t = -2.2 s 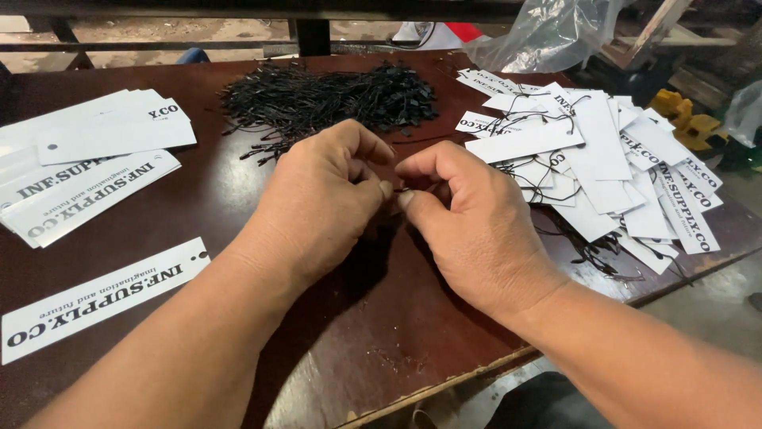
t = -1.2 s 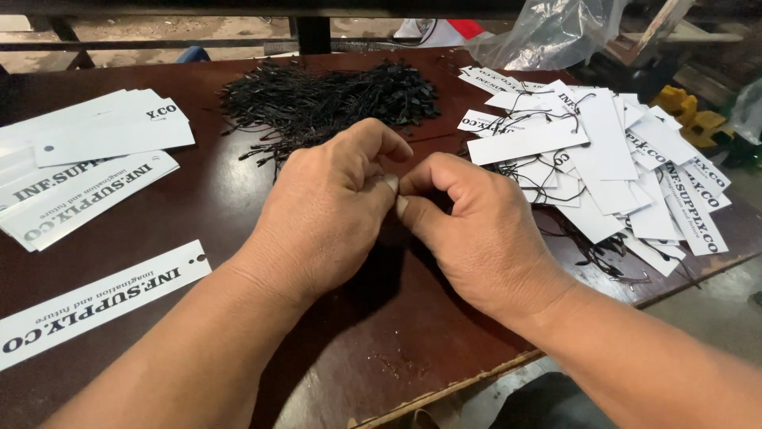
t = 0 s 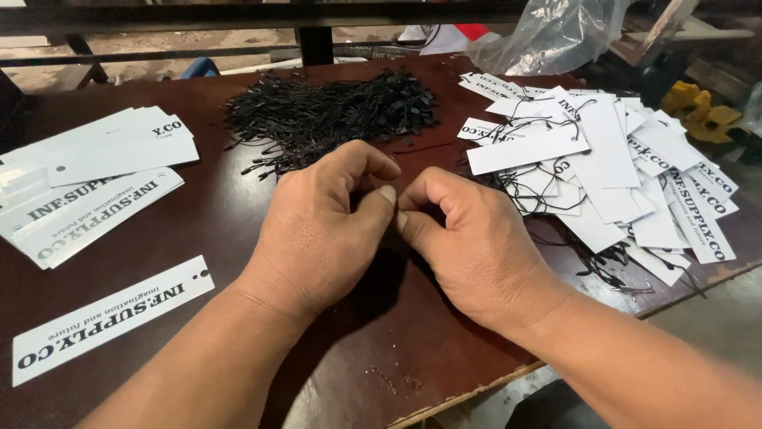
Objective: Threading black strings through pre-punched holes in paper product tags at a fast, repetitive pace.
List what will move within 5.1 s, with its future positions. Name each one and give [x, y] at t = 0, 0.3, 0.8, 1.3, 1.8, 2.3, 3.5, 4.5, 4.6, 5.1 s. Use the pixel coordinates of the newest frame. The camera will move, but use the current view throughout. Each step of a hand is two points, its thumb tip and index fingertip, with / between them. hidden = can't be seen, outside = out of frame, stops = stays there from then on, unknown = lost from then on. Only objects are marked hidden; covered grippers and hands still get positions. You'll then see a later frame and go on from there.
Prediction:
white printed paper tag: [121, 155] [121, 155] [141, 149] [137, 120] [371, 196] [408, 196] [395, 254] [414, 229] [418, 226] [436, 198]
black tag string: [396, 210] [407, 194] [408, 200] [403, 204] [416, 192] [419, 193] [422, 196] [384, 164] [374, 155] [373, 158]
left hand: [377, 196]/[394, 184] [364, 168]/[372, 156] [100, 159]/[77, 132] [101, 107]/[98, 109] [328, 180]/[332, 145] [369, 141]/[358, 130] [412, 182]/[410, 203] [309, 144]/[300, 159] [284, 134]/[308, 145] [223, 110]/[215, 130]
right hand: [401, 216]/[405, 224] [414, 198]/[414, 210] [417, 202]/[420, 218] [415, 203]/[419, 218] [426, 192]/[429, 202] [434, 181]/[435, 200] [421, 195]/[420, 210] [442, 198]/[458, 211] [443, 196]/[457, 204] [464, 172]/[480, 187]

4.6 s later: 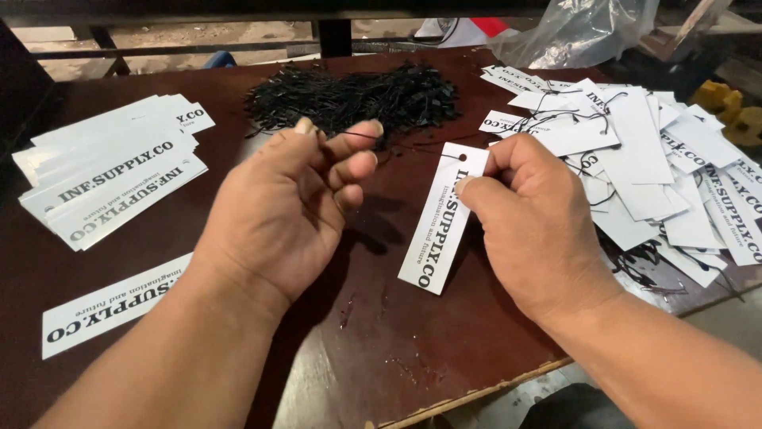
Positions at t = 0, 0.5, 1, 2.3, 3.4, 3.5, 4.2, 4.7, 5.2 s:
white printed paper tag: [442, 218] [463, 191] [484, 184] [644, 147] stops
black tag string: [399, 145] [403, 147] [408, 142] [619, 146] stops
black tag string: hidden hidden hidden hidden [384, 164] [385, 161] [442, 132] [427, 164] [441, 122]
left hand: [309, 121]/[333, 134] [249, 97]/[242, 116] [273, 106]/[265, 118] [314, 126]/[309, 135] [357, 182]/[370, 184] [355, 184]/[368, 186] [393, 165]/[407, 173] [399, 131]/[398, 141] [385, 127]/[386, 135]
right hand: [468, 188]/[483, 197] [490, 164]/[506, 180] [510, 149]/[526, 159] [404, 159]/[395, 158] [408, 159]/[413, 167] [409, 149]/[420, 164] [477, 129]/[468, 116] [463, 160]/[455, 142] [493, 133]/[475, 142]

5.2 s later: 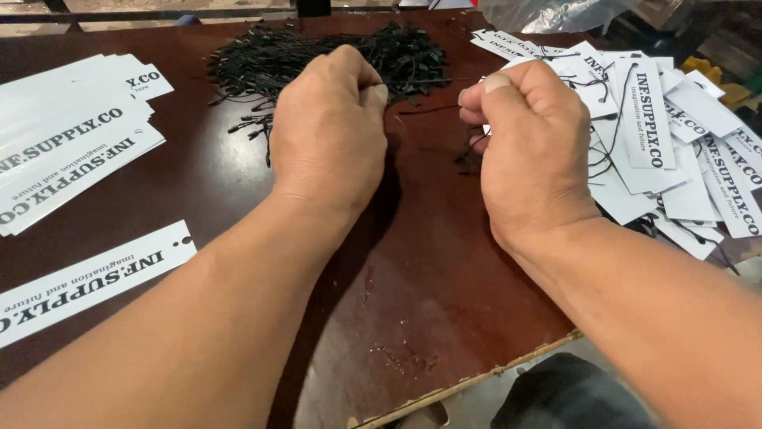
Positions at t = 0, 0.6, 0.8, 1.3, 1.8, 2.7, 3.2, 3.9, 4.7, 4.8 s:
white printed paper tag: [77, 182] [77, 182] [77, 182] [77, 182] [77, 182] [77, 182] [77, 182] [77, 182] [120, 150] [116, 152]
black tag string: [435, 81] [457, 171] [416, 161] [404, 127] [411, 127] [422, 157] [412, 168] [407, 191] [424, 205] [422, 204]
left hand: [372, 88]/[372, 98] [354, 81]/[358, 86] [398, 128]/[411, 114] [389, 118]/[415, 108] [388, 115]/[422, 99] [320, 249]/[313, 256] [315, 251]/[308, 264] [317, 253]/[312, 254] [88, 138]/[24, 116] [77, 148]/[25, 132]
right hand: [494, 92]/[473, 103] [494, 70]/[469, 101] [444, 106]/[435, 109] [413, 141]/[406, 141] [417, 140]/[419, 142] [425, 148]/[435, 170] [413, 147]/[427, 168] [408, 184]/[427, 199] [426, 159]/[432, 181] [424, 158]/[432, 181]

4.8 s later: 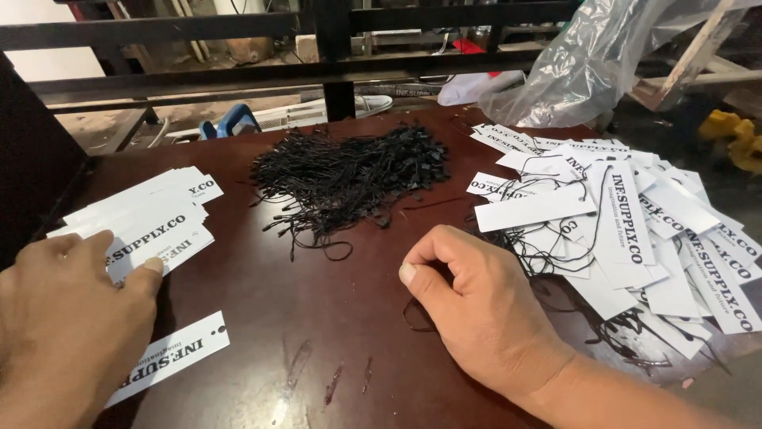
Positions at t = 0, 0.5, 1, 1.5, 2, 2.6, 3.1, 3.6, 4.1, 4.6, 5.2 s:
white printed paper tag: [174, 250] [156, 245] [154, 252] [126, 241] [131, 238] [119, 239] [115, 246] [119, 235] [92, 237] [133, 233] [116, 204]
white printed paper tag: [145, 240] [149, 228] [149, 239] [148, 252] [148, 268] [147, 265] [149, 263] [152, 262] [151, 273] stops
black tag string: [411, 310] [414, 314] [426, 325] [426, 324] [430, 328] [431, 329] stops
left hand: [148, 258]/[113, 243] [152, 263]/[122, 250] [154, 267]/[111, 255] [98, 247]/[93, 257] [83, 241]/[83, 257] [64, 236]/[73, 260] [59, 234]/[63, 254] [84, 236]/[78, 255] [57, 233]/[66, 256] [104, 236]/[105, 225] [100, 222]/[100, 212]

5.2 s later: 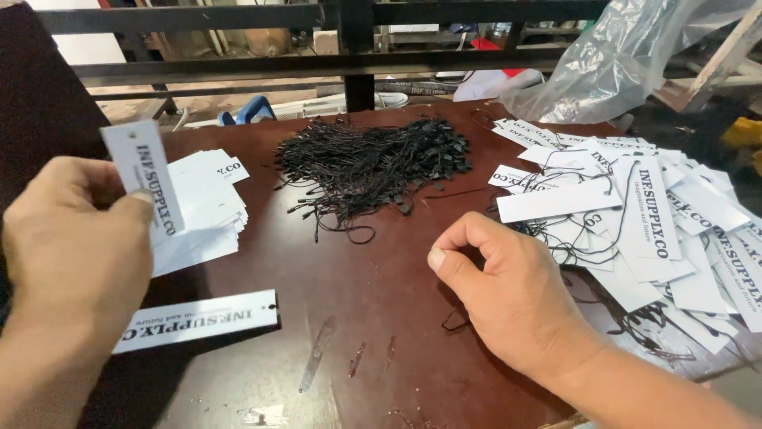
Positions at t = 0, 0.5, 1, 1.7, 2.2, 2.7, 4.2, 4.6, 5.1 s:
white printed paper tag: [148, 181] [110, 186] [125, 195] [431, 287] [428, 292] [459, 301] [479, 267] [478, 260] [485, 251]
white printed paper tag: [193, 321] [173, 345] [199, 362] stops
black tag string: [452, 317] [452, 317] [451, 317] [463, 302] [462, 303] [460, 243] [447, 236] [439, 205] [440, 200]
left hand: [135, 195]/[134, 187] [121, 198]/[121, 193] [130, 199]/[120, 202] [419, 278]/[462, 241] [428, 243]/[453, 246] [436, 243]/[438, 250] [445, 262]/[427, 241] [388, 208]/[385, 235] [378, 204]/[368, 233]
right hand: [441, 258]/[446, 276] [440, 256]/[446, 276] [440, 257]/[446, 276] [454, 238]/[452, 253] [446, 239]/[447, 257] [452, 237]/[441, 259] [479, 219]/[481, 236] [484, 226]/[485, 226] [490, 214]/[493, 203]

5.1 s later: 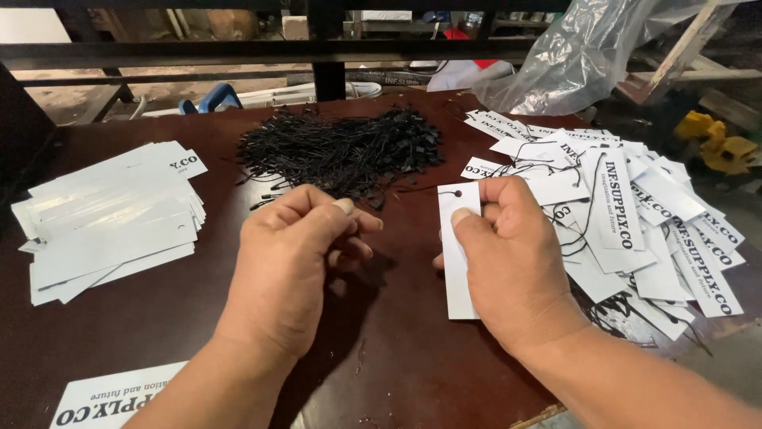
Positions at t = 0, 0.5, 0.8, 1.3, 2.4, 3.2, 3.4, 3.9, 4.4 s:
white printed paper tag: [460, 250] [490, 223] [584, 189] [600, 194] stops
black tag string: [411, 200] [475, 174] [537, 146] [558, 166] stops
left hand: [346, 203]/[336, 235] [376, 226]/[374, 253] [376, 234]/[382, 242] [362, 227]/[370, 233] [352, 222]/[363, 226] [350, 216]/[361, 215] [349, 184]/[345, 196] [367, 203]/[360, 210] [357, 180]/[351, 197]
right hand: [464, 211]/[467, 199] [494, 186]/[497, 176] [576, 138]/[579, 119] [459, 190]/[443, 179] [392, 218]/[390, 211] [406, 219]/[395, 210] [404, 218]/[400, 219] [406, 212]/[392, 199] [407, 210]/[394, 196]

